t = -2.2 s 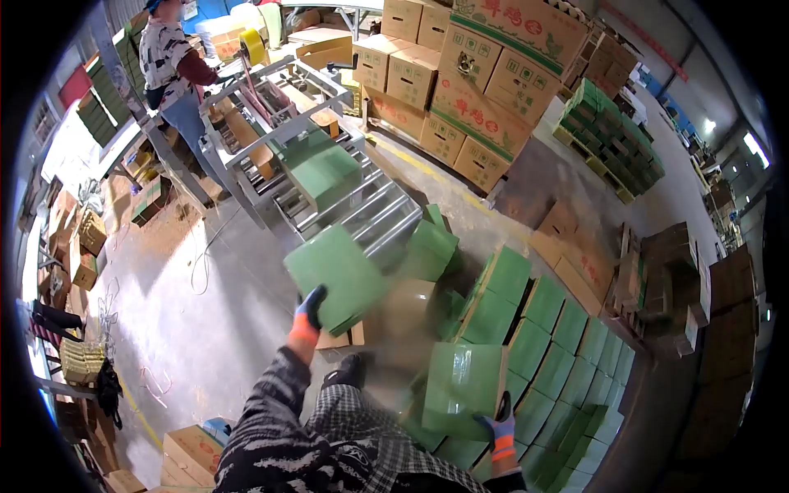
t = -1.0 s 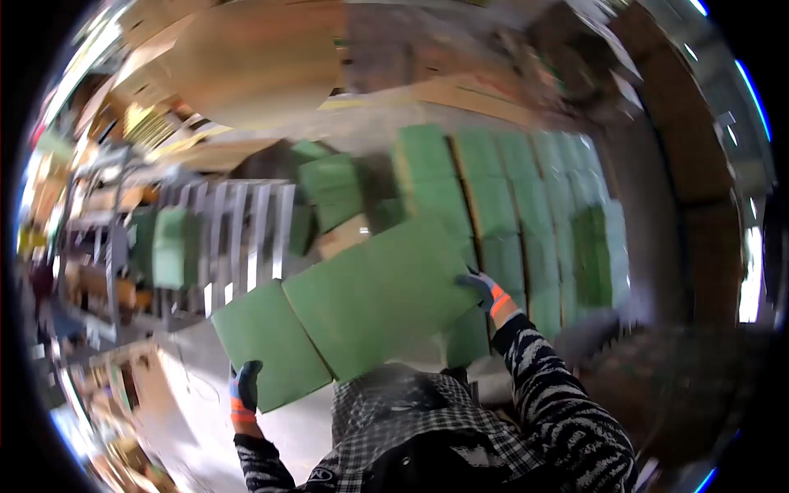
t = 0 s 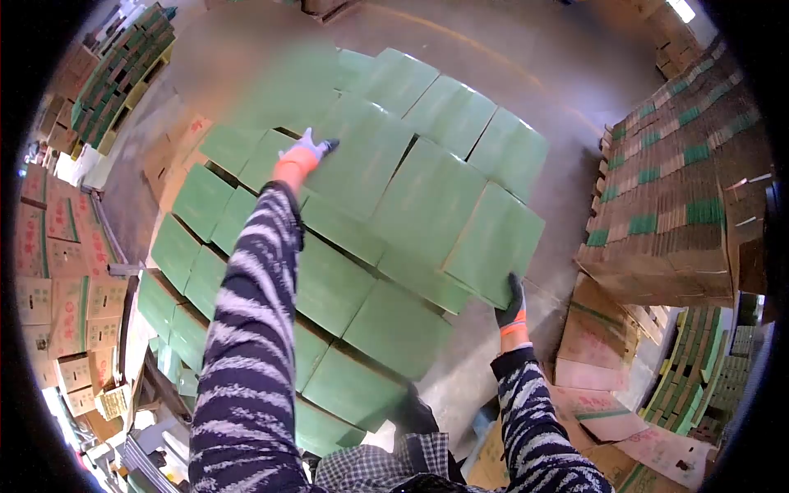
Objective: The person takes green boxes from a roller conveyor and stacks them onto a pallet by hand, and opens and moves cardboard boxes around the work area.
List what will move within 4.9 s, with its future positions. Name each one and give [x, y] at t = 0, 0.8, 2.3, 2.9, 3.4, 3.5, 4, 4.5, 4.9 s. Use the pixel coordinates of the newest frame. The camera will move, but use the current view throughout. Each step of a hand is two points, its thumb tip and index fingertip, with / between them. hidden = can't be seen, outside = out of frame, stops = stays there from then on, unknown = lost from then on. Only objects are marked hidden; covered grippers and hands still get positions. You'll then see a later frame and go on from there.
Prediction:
green box: [357, 157] [324, 169] stops
green box: [496, 244] [466, 237] stops
green box: [428, 201] [397, 198] stops
green box: [166, 470] [166, 470] [127, 450] [108, 472] [142, 476] [141, 471] [140, 468] [289, 465] [432, 347]
green box: hidden hidden outside outside outside outside outside [195, 450] [277, 267]
green box: hidden hidden [147, 482] [147, 482] outside outside outside [247, 453] [354, 310]
left hand: [336, 150]/[313, 131] [208, 462]/[212, 456] outside outside outside outside outside [174, 459]/[175, 448] [242, 257]/[243, 240]
right hand: [513, 280]/[509, 270] [440, 335]/[438, 321] [122, 467]/[105, 443] unknown

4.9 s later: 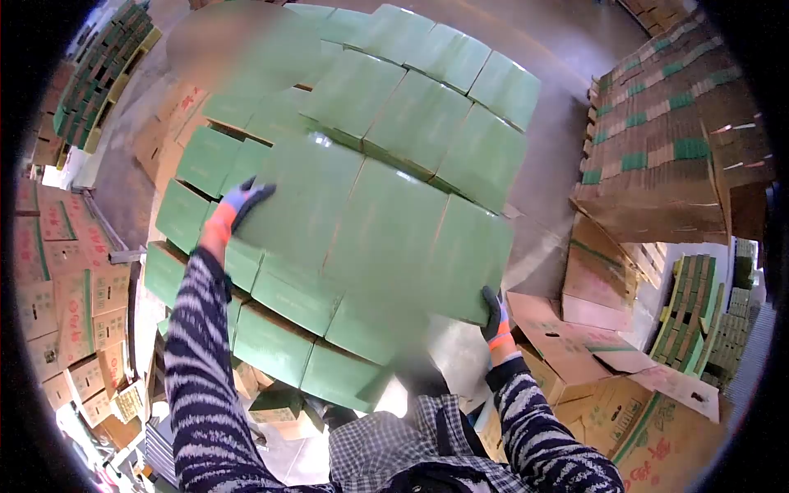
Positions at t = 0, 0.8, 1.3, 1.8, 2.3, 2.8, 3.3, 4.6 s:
green box: [469, 261] [440, 245] [424, 236] stops
green box: [303, 200] [282, 175] stops
green box: [386, 234] [350, 206] stops
green box: hidden hidden [172, 481] [172, 481] [184, 484] [205, 464] [220, 449] [133, 475]
green box: hidden hidden hidden hidden outside [169, 480] outside outside
left hand: [268, 190]/[265, 178] [301, 375]/[292, 361] [317, 467]/[311, 461] outside outside [177, 492]/[181, 484] outside outside
right hand: [485, 292]/[487, 279] [447, 286]/[443, 278] [435, 337]/[428, 334] [285, 409]/[294, 398] [200, 457]/[189, 440] [204, 481]/[191, 464] [228, 475]/[214, 444] outside/[124, 478]

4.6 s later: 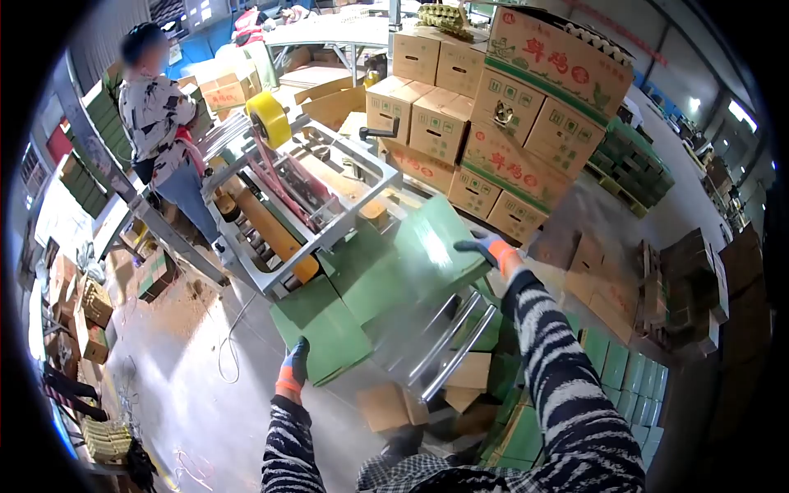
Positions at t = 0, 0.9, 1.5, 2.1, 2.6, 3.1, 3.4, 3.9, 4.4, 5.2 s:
green box: [441, 244] [520, 381] outside [539, 491] [547, 489] hidden hidden hidden hidden hidden
green box: [320, 330] [362, 369] [571, 416] [578, 416] [576, 421] hidden hidden hidden hidden hidden
green box: [385, 293] [464, 380] [565, 459] [563, 453] [560, 458] hidden hidden hidden hidden hidden
green box: hidden [316, 264] [316, 264] [316, 264] [316, 264] [445, 373] [451, 396] [530, 444] [530, 389] [477, 273]
green box: hidden hidden hidden hidden hidden [414, 294] [414, 294] [431, 335] [383, 392] [365, 352]
green box: hidden hidden hidden hidden hidden hidden hidden [388, 280] [388, 280] [422, 312]
left hand: [300, 342]/[304, 337] [350, 368]/[350, 364] [593, 408]/[588, 407] [591, 416]/[600, 404] [523, 367]/[527, 345] [458, 430]/[473, 401] [397, 338]/[376, 323] [415, 347]/[406, 342] [358, 405]/[346, 389] [346, 376]/[338, 364]
right hand: [460, 245]/[461, 236] [547, 405]/[544, 395] outside outside outside [464, 394]/[468, 376] [475, 419]/[484, 400] [538, 463]/[560, 447] [541, 409]/[566, 383] [503, 275]/[502, 255]

